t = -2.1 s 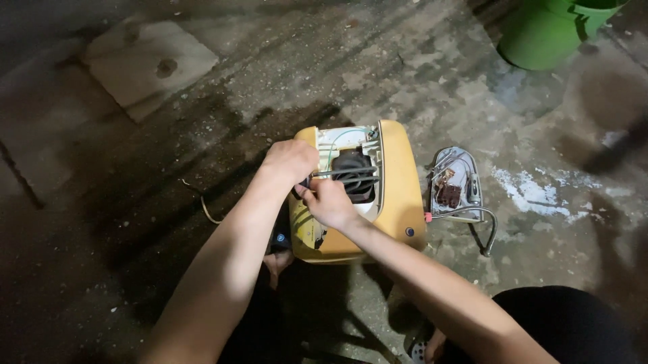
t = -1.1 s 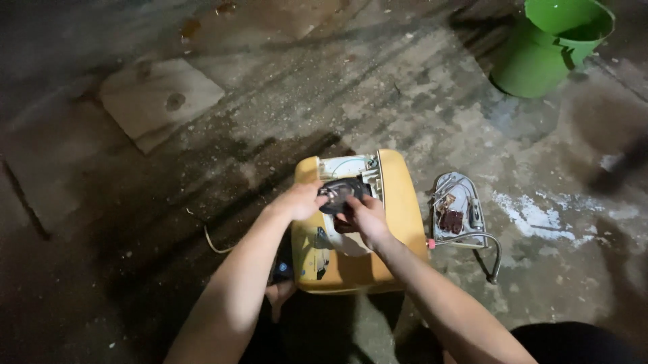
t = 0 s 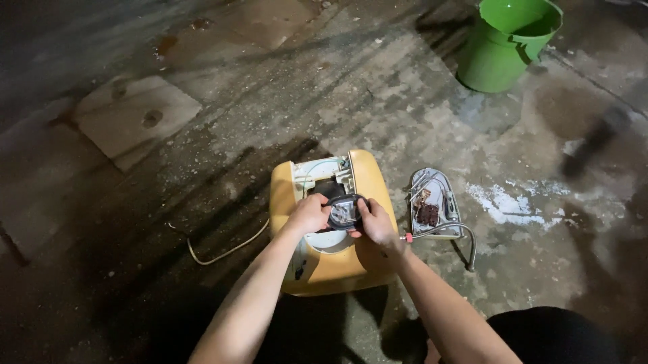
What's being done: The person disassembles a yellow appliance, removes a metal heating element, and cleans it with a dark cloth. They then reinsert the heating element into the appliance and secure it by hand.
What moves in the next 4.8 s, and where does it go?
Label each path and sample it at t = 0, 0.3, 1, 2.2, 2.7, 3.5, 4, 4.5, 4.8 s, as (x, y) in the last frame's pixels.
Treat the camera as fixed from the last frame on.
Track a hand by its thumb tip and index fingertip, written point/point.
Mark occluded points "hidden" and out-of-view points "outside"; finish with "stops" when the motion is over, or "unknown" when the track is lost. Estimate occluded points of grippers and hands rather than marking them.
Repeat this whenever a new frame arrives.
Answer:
left hand: (329, 209)/(325, 203) (334, 209)/(329, 204) (334, 214)/(330, 208) (332, 204)/(337, 218) (327, 202)/(329, 202) (328, 205)/(327, 201) (344, 208)/(339, 197) (341, 212)/(337, 204) (338, 205)/(332, 197)

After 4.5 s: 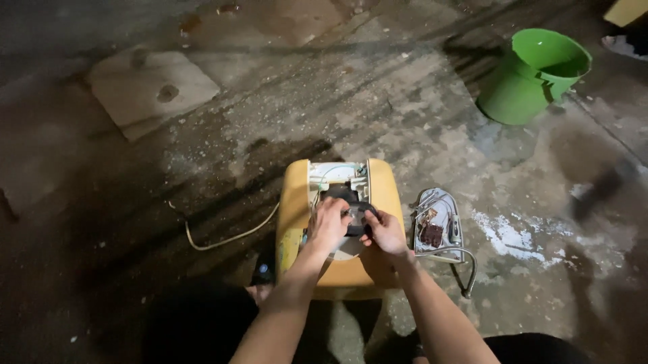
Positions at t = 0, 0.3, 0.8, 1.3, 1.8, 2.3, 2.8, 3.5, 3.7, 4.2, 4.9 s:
metal heating element with oval flange: (355, 217) (353, 216) (349, 217) (350, 216) (353, 218) (349, 218) (350, 218) (345, 216) (342, 217) (346, 219) (349, 211)
black oval rubber gasket: (358, 217) (356, 216) (352, 218) (353, 218) (354, 218) (351, 218) (353, 217) (343, 211) (327, 202) (301, 189) (303, 183)
left hand: (349, 219)/(346, 210) (348, 212)/(342, 203) (315, 192)/(314, 194) (337, 209)/(337, 207) (346, 229)/(344, 216) (355, 231)/(342, 202) (357, 238)/(342, 200) (336, 224)/(335, 204) (326, 203)/(324, 200) (308, 216)/(296, 194) (352, 237)/(340, 194)

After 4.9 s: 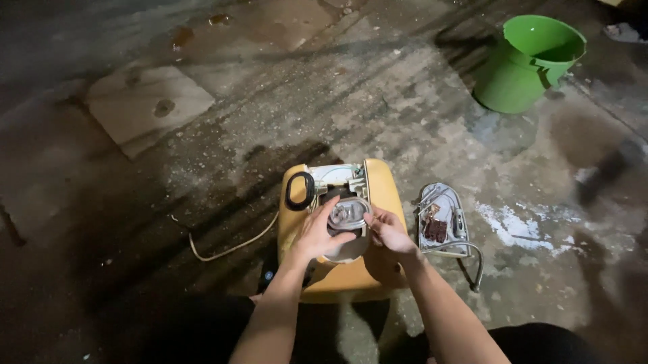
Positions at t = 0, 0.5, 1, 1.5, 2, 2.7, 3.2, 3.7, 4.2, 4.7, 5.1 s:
left hand: (353, 240)/(339, 197) (348, 228)/(333, 203) (347, 231)/(337, 205) (348, 230)/(338, 199) (334, 225)/(335, 206) (333, 218)/(336, 212) (336, 226)/(333, 225) (331, 214)/(332, 220) stops
right hand: (363, 212)/(361, 218) (357, 221)/(361, 206) (351, 222)/(360, 208) (360, 212)/(361, 198) (358, 207)/(361, 198) (349, 209)/(354, 212) (349, 208)/(358, 212) (349, 212)/(360, 213) (350, 215)/(360, 213) (353, 217)/(353, 218) (355, 220)/(357, 222)

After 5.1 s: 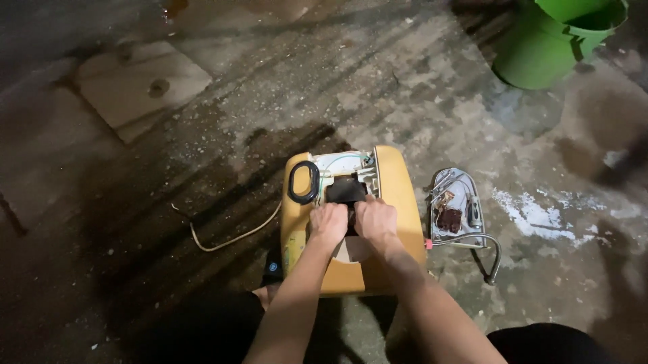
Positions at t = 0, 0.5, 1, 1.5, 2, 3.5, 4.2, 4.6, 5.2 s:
left hand: (335, 212)/(338, 217) (343, 213)/(343, 216) (343, 217)/(346, 213) (343, 213)/(347, 211) (347, 209)/(346, 212) (347, 213)/(346, 215) (346, 211)/(345, 211) (344, 204)/(348, 200) (341, 218)/(342, 213)
right hand: (363, 213)/(365, 215) (360, 212)/(362, 214) (362, 211)/(361, 212) (361, 216)/(362, 209) (365, 216)/(360, 207) (352, 210)/(354, 202) (354, 216)/(355, 203) (354, 214)/(355, 198) (354, 214)/(354, 209)

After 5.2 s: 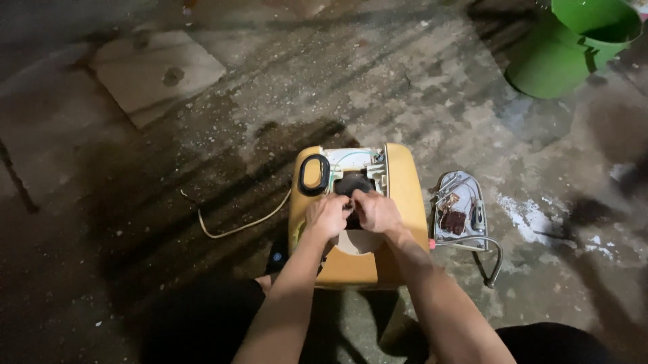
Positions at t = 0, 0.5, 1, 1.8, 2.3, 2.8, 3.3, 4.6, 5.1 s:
left hand: (347, 213)/(347, 208) (345, 203)/(343, 207) (344, 203)/(345, 204) (339, 221)/(341, 210) (338, 223)/(337, 213) (339, 224)/(338, 214) (340, 224)/(339, 215) (364, 261)/(327, 212) (346, 283)/(334, 214)

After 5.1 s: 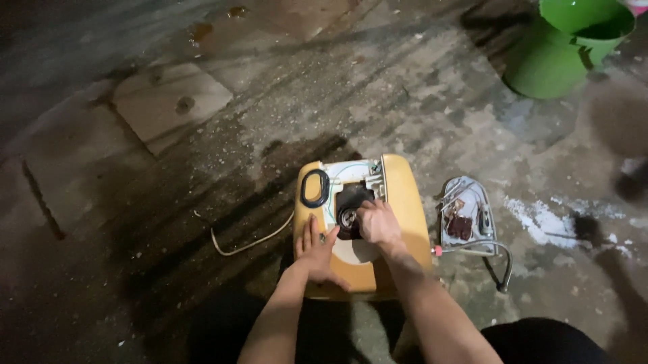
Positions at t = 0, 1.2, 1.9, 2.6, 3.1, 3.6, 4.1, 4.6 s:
black oval rubber gasket: (314, 188) (314, 188) (314, 188) (314, 188) (313, 188) (308, 188) (320, 238) (351, 253)
left hand: (348, 290)/(334, 225) (350, 291)/(337, 228) (350, 291)/(337, 229) (346, 291)/(336, 232) (316, 229)/(325, 195) (301, 211)/(303, 179) (308, 233)/(320, 219) (333, 249)/(336, 243)

